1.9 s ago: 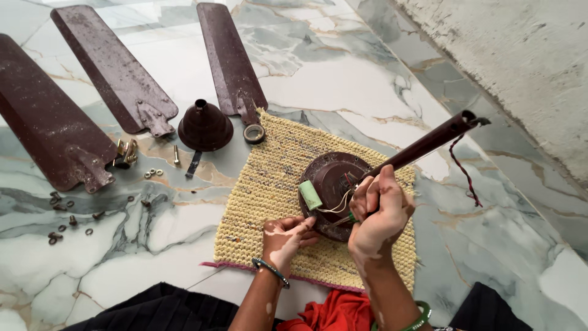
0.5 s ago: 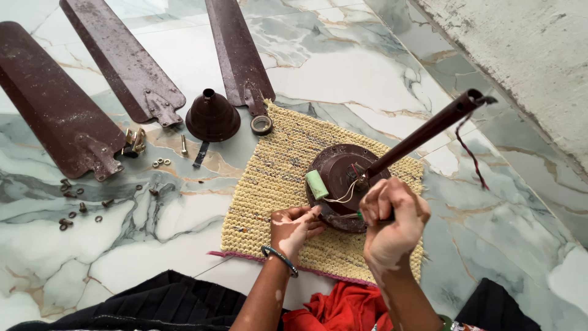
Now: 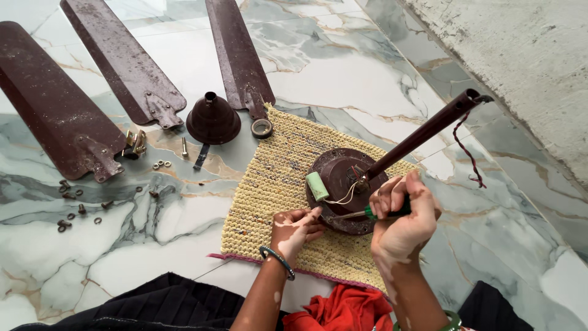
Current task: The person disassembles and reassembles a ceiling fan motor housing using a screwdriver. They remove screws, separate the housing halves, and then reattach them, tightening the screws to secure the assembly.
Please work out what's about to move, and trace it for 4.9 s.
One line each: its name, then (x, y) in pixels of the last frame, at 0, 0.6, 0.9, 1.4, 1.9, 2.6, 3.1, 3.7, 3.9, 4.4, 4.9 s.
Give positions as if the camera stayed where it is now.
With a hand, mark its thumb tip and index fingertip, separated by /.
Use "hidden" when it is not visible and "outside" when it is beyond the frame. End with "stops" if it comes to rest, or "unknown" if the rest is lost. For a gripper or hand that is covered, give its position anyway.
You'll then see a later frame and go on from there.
green-handled screwdriver: (368, 212) (363, 212) (362, 213) (362, 216) (358, 211) (356, 209) (302, 251) (249, 189) (258, 195) stops
red cloth: (342, 311) (342, 311) (342, 311) (342, 311) (342, 311) (342, 311) (342, 311) (342, 311) (342, 311) (342, 311) (354, 291)
left hand: (318, 209)/(316, 213) (318, 209)/(316, 212) (318, 209)/(317, 212) (319, 209)/(319, 213) (318, 208)/(317, 213) (317, 210)/(317, 215) (272, 195)/(275, 211) (192, 180)/(192, 186) (204, 191)/(211, 188) (232, 206)/(236, 204) (330, 260)/(347, 245)
right hand: (418, 176)/(401, 205) (404, 174)/(388, 204) (402, 174)/(386, 203) (404, 176)/(386, 209) (390, 173)/(382, 196) (379, 179)/(387, 198) (282, 273)/(296, 266) (227, 235)/(213, 233) (236, 240)/(224, 238) (319, 310)/(323, 285) (424, 286)/(411, 287)

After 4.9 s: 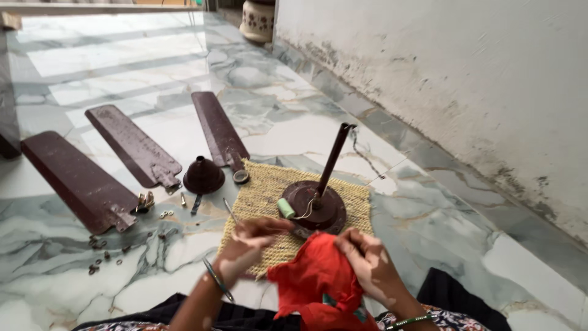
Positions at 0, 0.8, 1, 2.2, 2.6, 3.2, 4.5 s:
red cloth: (319, 280) (339, 265) (349, 253) (314, 199) (318, 196) (320, 192) (326, 183)
left hand: (279, 236)/(291, 228) (349, 236)/(341, 230) (335, 218)/(348, 215) (314, 175)/(301, 161) (300, 164)/(292, 164) (314, 169)/(314, 164) (315, 168)/(318, 166)
right hand: (341, 243)/(338, 249) (371, 264)/(352, 250) (385, 225)/(366, 225) (341, 188)/(348, 177) (365, 173)/(366, 171) (325, 187)/(337, 162) (325, 183)/(336, 163)

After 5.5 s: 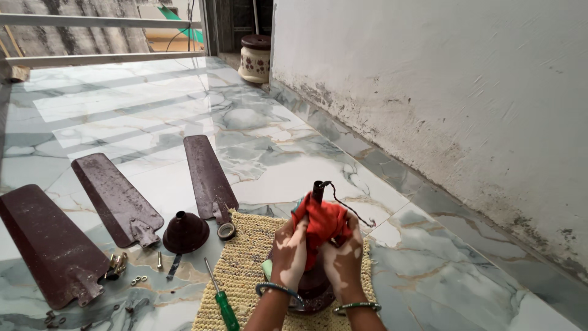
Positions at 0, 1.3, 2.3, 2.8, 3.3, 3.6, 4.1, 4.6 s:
red cloth: (322, 224) (356, 198) (367, 226) (365, 221) (353, 244) (351, 237) (372, 258) (424, 285)
twisted red and black wire: (347, 207) (347, 207) (452, 249) (436, 245) (417, 230) (409, 200) (422, 236) (420, 241)
left hand: (304, 221)/(306, 209) (354, 217)/(349, 223) (338, 218)/(336, 210) (325, 221)/(328, 219) (324, 211)/(334, 195) (323, 210)/(334, 201) (332, 205)/(336, 208) (333, 208)/(338, 209)
right hand: (316, 238)/(330, 216) (378, 197)/(357, 187) (403, 228)/(385, 193) (379, 225)/(370, 206) (372, 220)/(362, 204) (359, 208)/(346, 200) (390, 221)/(391, 217) (456, 259)/(452, 243)

